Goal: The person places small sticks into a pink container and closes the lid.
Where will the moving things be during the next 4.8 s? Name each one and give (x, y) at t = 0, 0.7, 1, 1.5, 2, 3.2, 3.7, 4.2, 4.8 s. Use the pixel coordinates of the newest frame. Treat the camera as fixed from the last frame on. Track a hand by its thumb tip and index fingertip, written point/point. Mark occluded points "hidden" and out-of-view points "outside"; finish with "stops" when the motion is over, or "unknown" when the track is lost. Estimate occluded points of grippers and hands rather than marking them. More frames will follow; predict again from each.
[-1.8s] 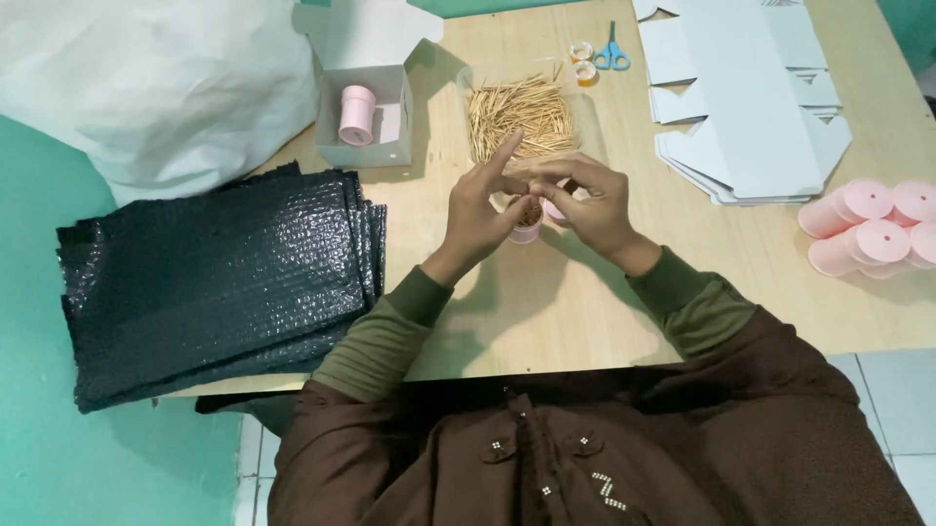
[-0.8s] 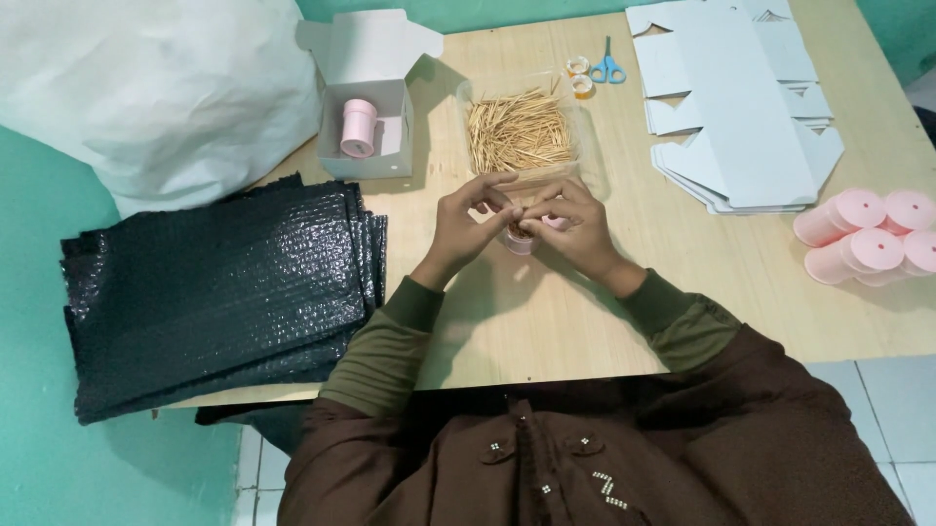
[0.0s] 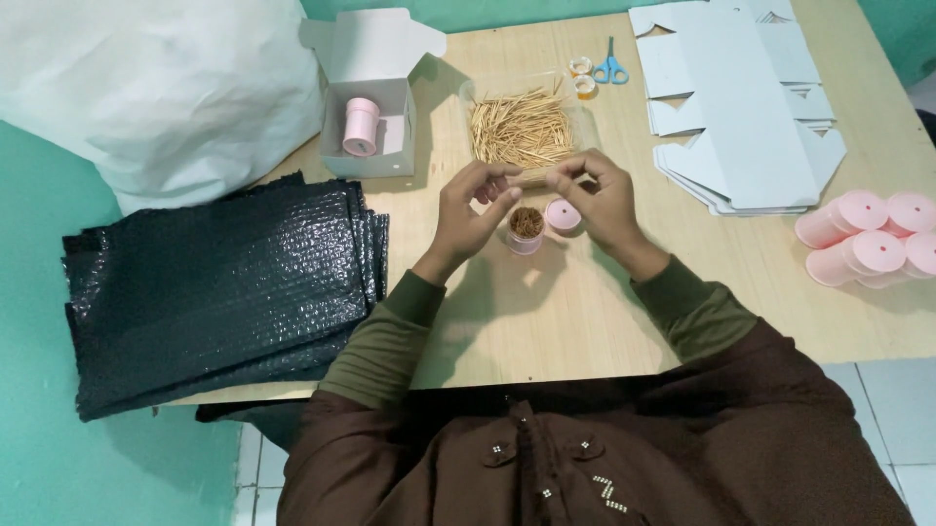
small bunch of wooden toothpicks: hidden hidden (526, 128) (527, 117) (527, 109) (524, 200) (527, 214) (525, 218) hidden
left hand: (521, 192)/(518, 169) (523, 158)/(516, 148) (516, 157)/(527, 128) (505, 121)/(493, 141) (517, 119)/(513, 132) (524, 192)/(527, 183) (525, 208)/(523, 211) (528, 216)/(525, 200) (503, 129)/(499, 131)
right hand: (548, 174)/(554, 172) (536, 156)/(540, 145) (544, 141)/(546, 151) (537, 110)/(542, 114) (529, 96)/(531, 101) (521, 211)/(523, 193) (528, 213)/(530, 199) (534, 193)/(540, 184) (530, 145)/(525, 154)

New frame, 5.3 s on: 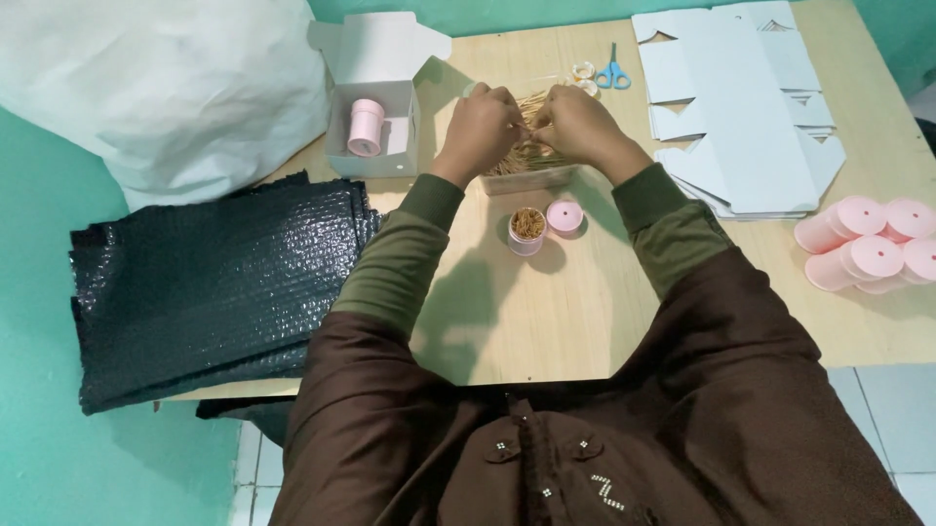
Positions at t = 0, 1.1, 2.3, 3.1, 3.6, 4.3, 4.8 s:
small bunch of wooden toothpicks: (529, 130) (536, 107) (528, 117) (530, 209) (523, 219) hidden hidden
left hand: (522, 129)/(518, 130) (515, 120)/(513, 119) (541, 129)/(538, 136) (534, 213)/(515, 141) (522, 213)/(512, 163) (529, 162)/(521, 156) (516, 154)/(519, 149)
right hand: (531, 134)/(538, 133) (567, 85)/(565, 85) (520, 103)/(519, 93) (526, 195)/(526, 182) (534, 216)/(531, 211) (549, 152)/(541, 150) (544, 147)/(545, 143)

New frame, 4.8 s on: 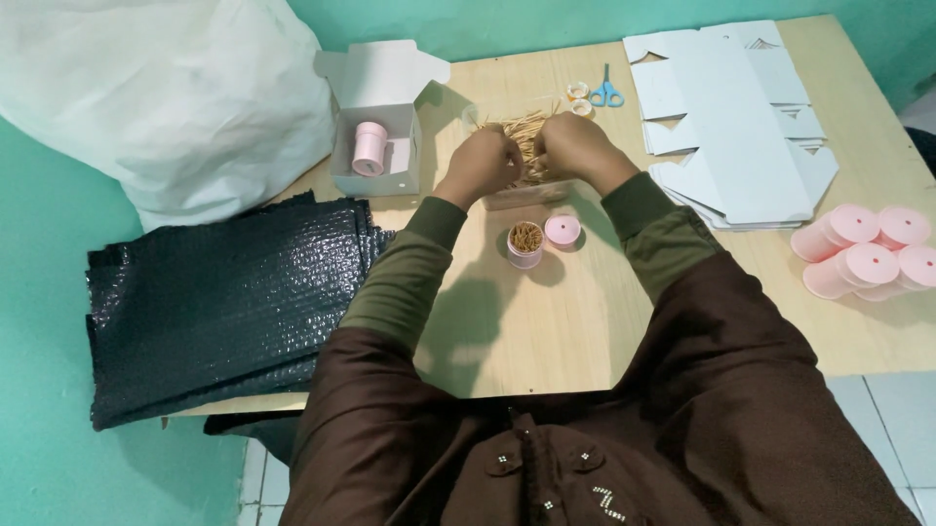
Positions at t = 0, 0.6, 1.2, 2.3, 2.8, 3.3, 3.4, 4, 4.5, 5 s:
small bunch of wooden toothpicks: (526, 153) (520, 145) (518, 121) (528, 186) (527, 233) (526, 233) hidden hidden hidden hidden
small bunch of wooden toothpicks: hidden hidden hidden hidden hidden hidden hidden hidden (532, 144) (520, 129)
left hand: (516, 170)/(518, 165) (517, 145)/(513, 164) (516, 136)/(516, 137) (532, 196)/(530, 186) (535, 237)/(533, 230) (525, 229)/(524, 207) (515, 210)/(515, 195) (515, 171)/(518, 167) (497, 133)/(496, 118) (523, 120)/(516, 111)
right hand: (542, 163)/(544, 159) (523, 144)/(528, 147) (540, 111)/(529, 100) (527, 174)/(524, 162) (525, 226)/(525, 218) (527, 224)/(533, 210) (534, 197)/(539, 189) (537, 159)/(542, 157) (546, 144)/(539, 157) (522, 131)/(519, 133)

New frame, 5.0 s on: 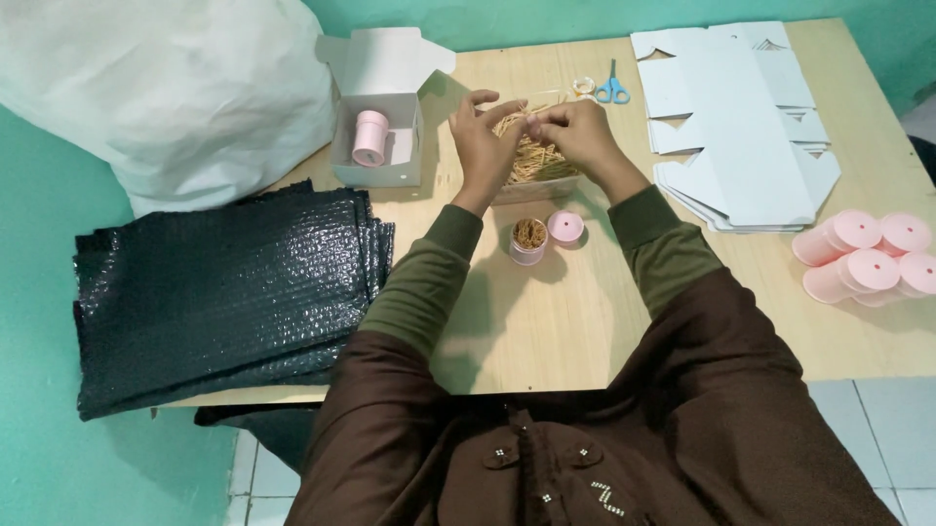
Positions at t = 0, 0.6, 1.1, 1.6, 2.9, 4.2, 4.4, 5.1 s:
small bunch of wooden toothpicks: (528, 123) (528, 123) (532, 117) (532, 125) (539, 203) (539, 234) (541, 236) (531, 240)
left hand: (531, 114)/(524, 104) (515, 134)/(512, 93) (538, 129)/(527, 108) (531, 129)/(520, 100) (539, 216)/(516, 149) (550, 241)/(544, 201) (542, 235)/(542, 223) (539, 239)/(536, 203)
right hand: (530, 125)/(527, 127) (530, 126)/(534, 124) (533, 121)/(531, 120) (535, 120)/(529, 116) (534, 192)/(534, 157) (543, 222)/(547, 199) (543, 228)/(544, 221) (535, 235)/(529, 229)

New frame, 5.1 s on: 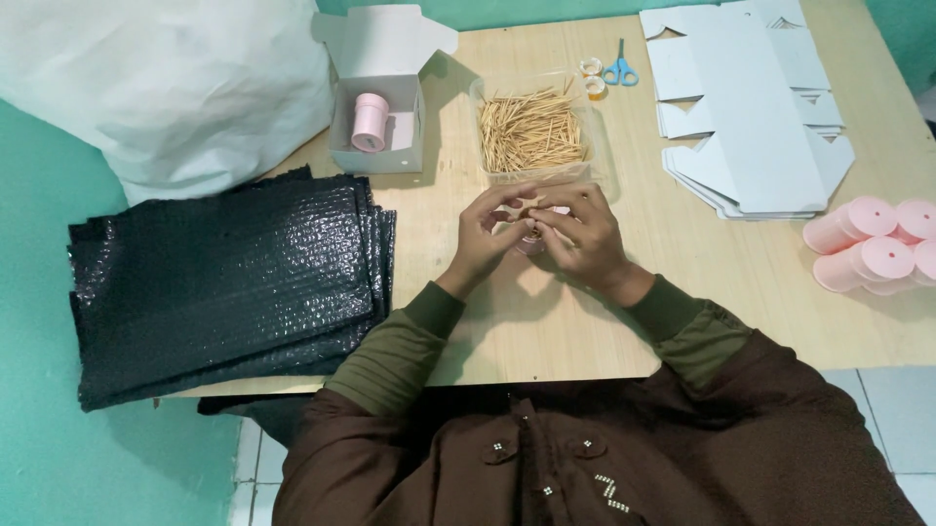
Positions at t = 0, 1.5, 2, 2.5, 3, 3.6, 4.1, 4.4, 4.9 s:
small bunch of wooden toothpicks: hidden (529, 124) (530, 100) (534, 101) (532, 114) (537, 218) hidden hidden hidden
left hand: (538, 223)/(534, 186) (530, 127)/(509, 143) (531, 101)/(528, 90) (526, 85)/(531, 78) (526, 109)/(518, 77) (537, 220)/(531, 157) (519, 164)/(530, 142) (521, 137)/(516, 142) (523, 146)/(521, 146)
right hand: (533, 218)/(527, 212) (535, 123)/(545, 129) (535, 101)/(534, 106) (539, 96)/(532, 104) (539, 115)/(533, 92) (547, 215)/(538, 215) (548, 171)/(539, 165) (549, 143)/(557, 150) (545, 144)/(546, 145)

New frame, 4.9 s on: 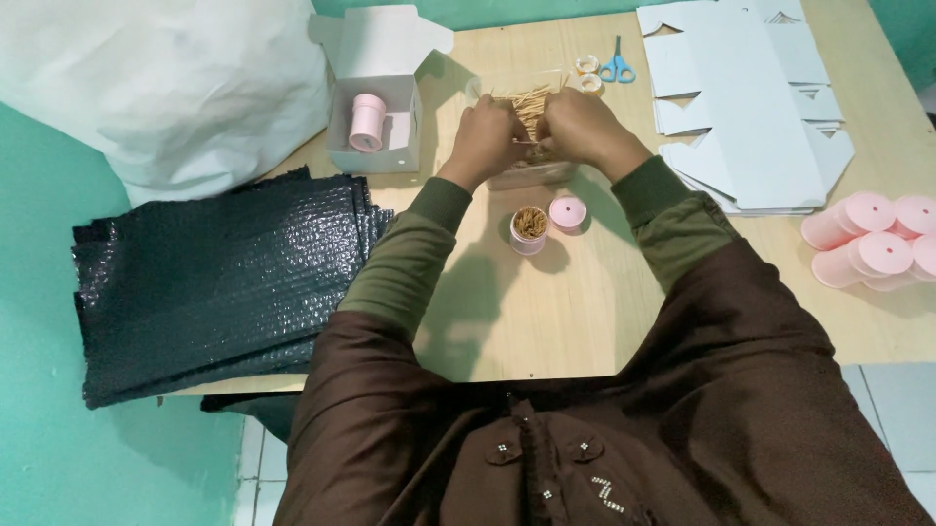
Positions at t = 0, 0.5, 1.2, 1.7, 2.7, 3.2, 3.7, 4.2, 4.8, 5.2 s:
small bunch of wooden toothpicks: (529, 140) (533, 111) (541, 183) (538, 220) hidden hidden hidden hidden hidden hidden
small bunch of wooden toothpicks: hidden hidden hidden hidden hidden (527, 112) (535, 96) (531, 157) (526, 220) (524, 224)
left hand: (524, 145)/(521, 146) (538, 108)/(538, 86) (545, 179)/(544, 159) (539, 222)/(537, 219) (527, 135)/(516, 137) (530, 121)/(523, 63) (543, 108)/(505, 50) (540, 168)/(503, 97) (540, 220)/(513, 157) (512, 216)/(514, 152)
right hand: (546, 142)/(547, 144) (528, 110)/(535, 126) (538, 198)/(534, 180) (547, 218)/(544, 205) (544, 130)/(551, 137) (523, 107)/(530, 108) (535, 91)/(538, 90) (529, 144)/(526, 118) (526, 213)/(525, 210) (527, 219)/(529, 213)

